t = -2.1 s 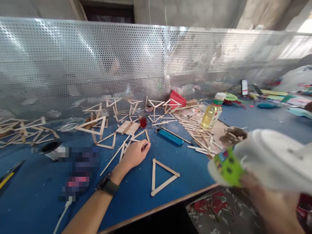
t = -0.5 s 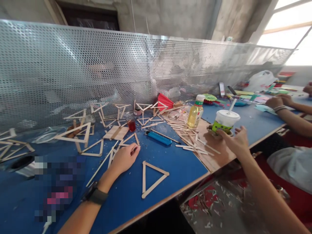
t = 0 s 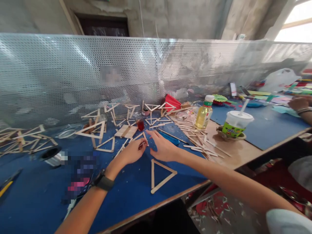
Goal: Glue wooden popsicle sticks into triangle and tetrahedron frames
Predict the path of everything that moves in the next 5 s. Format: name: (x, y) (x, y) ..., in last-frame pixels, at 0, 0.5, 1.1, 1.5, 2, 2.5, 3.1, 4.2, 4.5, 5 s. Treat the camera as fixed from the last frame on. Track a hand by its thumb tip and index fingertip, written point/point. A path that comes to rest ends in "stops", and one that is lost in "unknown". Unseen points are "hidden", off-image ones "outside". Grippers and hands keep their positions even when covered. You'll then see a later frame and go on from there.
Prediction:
small popsicle stick triangle: (140, 139) (140, 139) (138, 142) (139, 143) (139, 142) (139, 142) (143, 151) stops
wooden popsicle stick: hidden hidden hidden hidden (145, 145) hidden hidden (134, 142) (130, 143) (131, 142)
left hand: (148, 145)/(148, 148) (138, 140)/(141, 146) (141, 143)/(145, 144) (142, 143)/(145, 147) (138, 143)/(142, 146) (136, 147)/(139, 149) (135, 149)/(139, 148) (132, 145)/(136, 145) (131, 142)/(132, 144) (132, 144)/(133, 143)
right hand: (153, 149)/(147, 133) (146, 142)/(148, 149) (145, 150)/(144, 153) (148, 143)/(148, 145) (150, 135)/(151, 138) (149, 140)/(149, 142) (148, 156)/(152, 156) (151, 134)/(150, 138) (150, 138)/(148, 141) (150, 147)/(148, 148)

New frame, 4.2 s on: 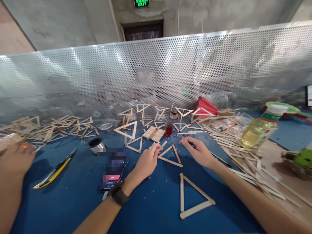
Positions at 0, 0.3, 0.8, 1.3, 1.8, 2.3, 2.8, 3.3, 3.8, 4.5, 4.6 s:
wooden popsicle stick: (163, 146) (159, 147) (160, 146) (162, 144) (157, 148) (166, 146) (171, 157) stops
wooden popsicle stick: hidden hidden (169, 154) (179, 135) (178, 145) (177, 150) (179, 159) stops
left hand: (160, 149)/(163, 149) (159, 145)/(159, 147) (160, 148)/(161, 147) (162, 150)/(162, 149) (163, 153)/(161, 156) (163, 150)/(163, 158) (161, 152)/(164, 152) (165, 158)/(164, 162) stops
right hand: (183, 141)/(180, 145) (180, 145)/(177, 147) (178, 155)/(175, 155) (181, 144)/(183, 146) (178, 148)/(178, 150) (178, 150)/(173, 145) (186, 145)/(180, 143) (196, 145)/(191, 145) unknown

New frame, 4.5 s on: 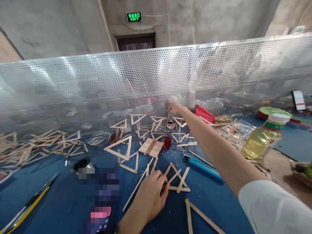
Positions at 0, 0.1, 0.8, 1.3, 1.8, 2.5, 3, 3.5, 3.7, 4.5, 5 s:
wooden popsicle stick: (175, 176) (175, 176) (175, 176) (175, 176) (175, 176) (175, 176) (178, 183) (175, 184) (176, 184) (174, 179) (172, 182)
long thin wooden stick: (136, 187) (136, 187) (139, 187) (146, 197) (113, 199) (55, 203) (55, 203) (55, 203) (55, 203) hidden hidden
left hand: (165, 183)/(167, 188) (166, 183)/(166, 188) (139, 187)/(135, 196) (130, 209)/(127, 220) outside (188, 213)/(187, 219) (176, 203)/(177, 210) (177, 203)/(178, 206) (177, 205)/(178, 207) (164, 187)/(166, 180) (165, 187)/(164, 181)
right hand: (167, 113)/(168, 112) (170, 111)/(169, 111) (180, 188)/(176, 191) (160, 196)/(157, 195) unknown

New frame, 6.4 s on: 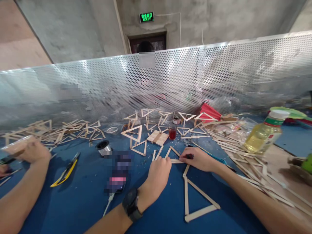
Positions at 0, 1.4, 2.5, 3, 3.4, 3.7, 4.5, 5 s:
small glass of red liquid: (172, 133) (177, 174) (168, 162) (173, 166) (175, 160) (175, 161) (175, 157) (176, 153)
left hand: (162, 166)/(167, 165) (168, 170)/(176, 167) (169, 167)/(174, 156) (165, 165)/(168, 160) (168, 165)/(167, 160) (170, 170)/(169, 161) (176, 169)/(175, 159) (176, 161)/(172, 161)
right hand: (180, 158)/(180, 160) (175, 189)/(173, 174) (170, 170)/(168, 159) (174, 168)/(167, 156) (174, 169)/(168, 152) (173, 171)/(168, 154) (174, 165)/(172, 151) (178, 160)/(176, 153)

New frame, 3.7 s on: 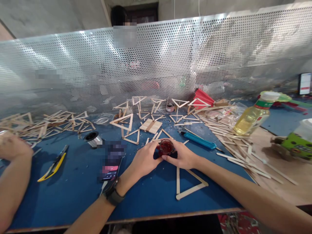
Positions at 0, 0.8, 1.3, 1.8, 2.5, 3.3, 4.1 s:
small glass of red liquid: (166, 148) (166, 144) (168, 141) stops
wooden popsicle stick: hidden hidden hidden hidden (169, 153) (162, 149) (157, 131)
left hand: (162, 156)/(161, 148) (167, 155)/(167, 146) (168, 148)/(164, 148) (170, 149)/(162, 158) (165, 155)/(165, 155) (161, 139)/(158, 148) (159, 134)/(159, 137)
right hand: (165, 157)/(159, 142) (166, 151)/(163, 138) (169, 146)/(168, 141) (174, 146)/(170, 145) (174, 152)/(175, 153) (180, 131)/(185, 134) (180, 133)/(192, 138)

